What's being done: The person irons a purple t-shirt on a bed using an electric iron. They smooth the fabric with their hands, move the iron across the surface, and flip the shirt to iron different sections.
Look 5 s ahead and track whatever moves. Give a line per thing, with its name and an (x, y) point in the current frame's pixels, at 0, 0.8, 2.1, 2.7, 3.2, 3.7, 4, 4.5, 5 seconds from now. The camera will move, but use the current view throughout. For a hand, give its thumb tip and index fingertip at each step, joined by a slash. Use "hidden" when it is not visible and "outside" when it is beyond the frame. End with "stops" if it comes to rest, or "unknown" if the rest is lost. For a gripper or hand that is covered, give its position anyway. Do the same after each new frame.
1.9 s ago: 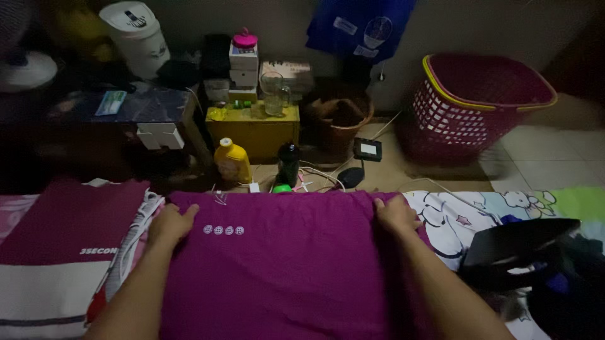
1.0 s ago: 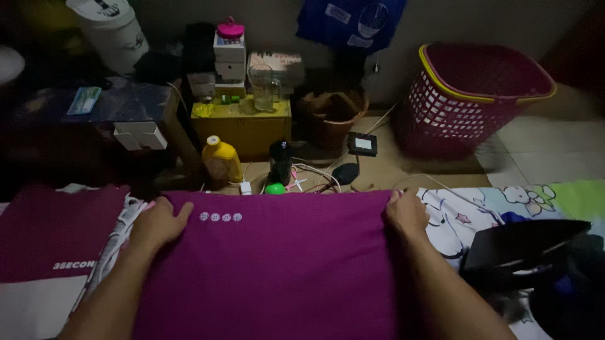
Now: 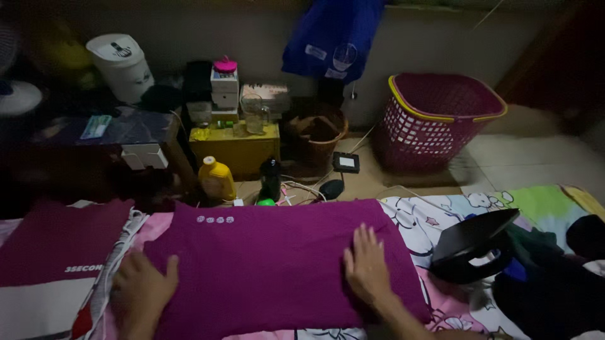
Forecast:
purple t-shirt: (274, 267) (261, 264) (260, 267) (256, 250) (266, 266) (262, 271) (257, 271) (257, 265) (259, 274)
left hand: (174, 257)/(132, 250) (153, 302)/(133, 306) (136, 301)/(128, 311) (87, 274)/(87, 277) (117, 307)/(104, 311) (156, 303)/(138, 298) (287, 308)/(284, 273) (287, 315)/(280, 279) (282, 306)/(261, 267)
right hand: (346, 248)/(359, 226) (404, 286)/(421, 283) (407, 307)/(422, 309) (440, 285)/(444, 284) (417, 318)/(418, 303) (409, 317)/(416, 309) (370, 231)/(379, 231) (363, 196)/(380, 192) (359, 254)/(375, 234)

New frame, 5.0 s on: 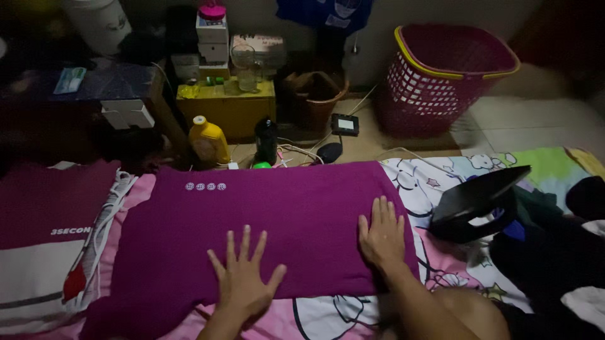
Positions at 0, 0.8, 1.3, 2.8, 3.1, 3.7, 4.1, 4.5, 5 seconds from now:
black electric iron: (476, 205) (444, 201) (376, 253) (259, 272) (253, 277) (389, 261) (337, 239) (375, 191) (402, 236)
left hand: (285, 267)/(262, 230) (240, 256)/(229, 233) (238, 256)/(229, 233) (186, 248)/(194, 229) (183, 246)/(192, 228) (269, 271)/(261, 242) (267, 272)/(256, 244) (266, 273)/(256, 244) (269, 269)/(258, 238)
right hand: (362, 218)/(379, 198) (457, 204)/(458, 193) (359, 250)/(386, 245) (236, 283)/(266, 263) (222, 291)/(255, 265) (373, 272)/(393, 252) (317, 238)/(343, 223) (354, 172)/(382, 178) (381, 224)/(409, 231)

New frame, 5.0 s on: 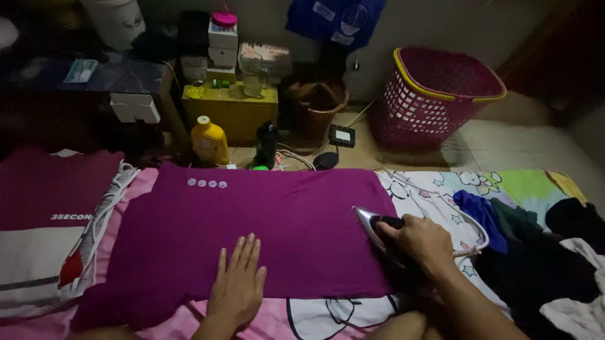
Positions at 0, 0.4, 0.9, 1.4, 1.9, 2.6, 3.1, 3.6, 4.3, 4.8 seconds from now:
black electric iron: (395, 239) (329, 271) (392, 260) (301, 201) (326, 214) (273, 207) (248, 211) (210, 200) (172, 217) (151, 238)
left hand: (267, 265)/(257, 234) (253, 256)/(249, 234) (272, 264)/(252, 232) (281, 267)/(244, 235) (280, 264)/(245, 234) (290, 287)/(293, 264) (215, 240)/(214, 234) (146, 204)/(133, 193) (130, 198)/(135, 195) (124, 197)/(130, 196)
right hand: (375, 227)/(401, 235) (307, 297)/(321, 264) (378, 273)/(393, 252) (281, 193)/(308, 191) (309, 205)/(337, 204) (257, 212)/(279, 196) (228, 212)/(252, 201) (180, 189)/(219, 186) (141, 214)/(178, 216) (122, 248)/(158, 229)

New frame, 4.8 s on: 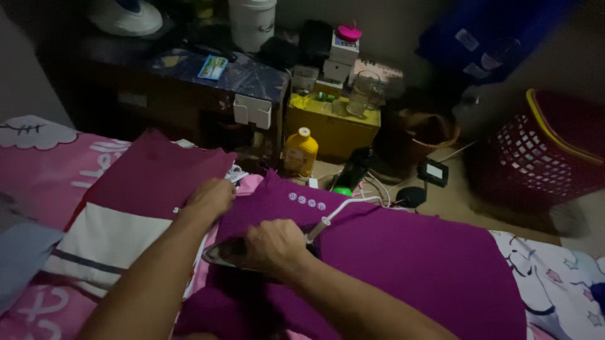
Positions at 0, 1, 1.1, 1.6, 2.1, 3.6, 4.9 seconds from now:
black electric iron: (257, 253) (267, 232) (271, 221) (356, 304) (311, 190) (340, 202) (437, 298)
left hand: (229, 198)/(232, 197) (229, 195)/(231, 193) (228, 192)/(232, 191) (254, 225)/(241, 198) (254, 237)/(237, 211) (278, 243)/(266, 215) (292, 227)/(281, 203)
right hand: (232, 258)/(263, 245) (242, 230)/(270, 227) (236, 218)/(266, 218) (325, 316)/(344, 290) (286, 176)/(312, 170) (314, 184)/(333, 180) (403, 297)/(423, 294)

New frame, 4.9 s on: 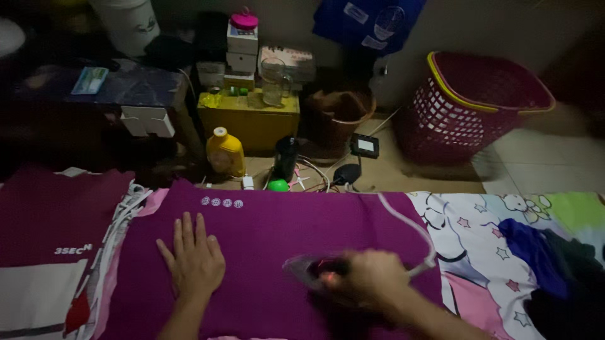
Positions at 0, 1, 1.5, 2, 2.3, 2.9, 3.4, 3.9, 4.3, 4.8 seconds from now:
purple t-shirt: (276, 263) (276, 263) (276, 263) (276, 263) (276, 263) (276, 263) (281, 264) (280, 259) (282, 248) (303, 139)
black electric iron: (342, 277) (383, 215) (379, 310) (379, 311) (263, 301) (463, 298) (522, 277) stops
left hand: (211, 237)/(195, 215) (210, 237)/(197, 215) (209, 239)/(198, 217) (207, 241)/(199, 218) (200, 239)/(198, 219) (205, 249)/(189, 222) (131, 275)/(107, 284) (128, 280)/(134, 293) (116, 304)/(114, 274) (96, 52)/(106, 59)
right hand: (322, 281)/(347, 271) (360, 190)/(385, 200) (365, 316)/(378, 296) (368, 331)/(378, 302) (235, 321)/(269, 296) (451, 305)/(463, 288) (429, 311)/(444, 315) (445, 288)/(444, 296) (488, 273)/(475, 277) (508, 116)/(503, 117)

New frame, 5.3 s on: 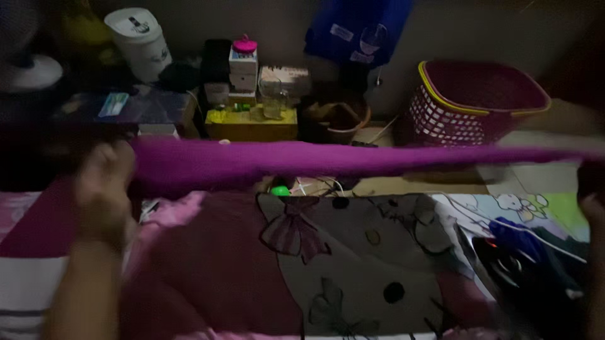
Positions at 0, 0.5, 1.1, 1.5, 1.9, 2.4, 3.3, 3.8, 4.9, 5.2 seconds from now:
purple t-shirt: (302, 161) (320, 234) (311, 235) (308, 237) (311, 239) (313, 241) (311, 241) stops
black electric iron: (506, 269) (506, 269) (506, 269) (506, 269) (506, 269) (506, 269) (506, 269) (507, 276) (292, 321) (281, 311)
left hand: (124, 160)/(129, 160) (253, 285)/(225, 271) (264, 299)/(266, 288) (269, 335)/(251, 292) outside/(281, 313) (274, 338)/(276, 314) outside/(287, 298) (312, 317)/(308, 280) (241, 243)/(234, 250) (239, 239)/(233, 247)
right hand: (590, 68)/(597, 53) (335, 286)/(332, 293) (310, 275)/(299, 275) (314, 322)/(329, 294) (328, 326)/(323, 305) (325, 317)/(336, 306) outside/(322, 332) (490, 244)/(516, 251) outside/(304, 325) (252, 324)/(286, 305)

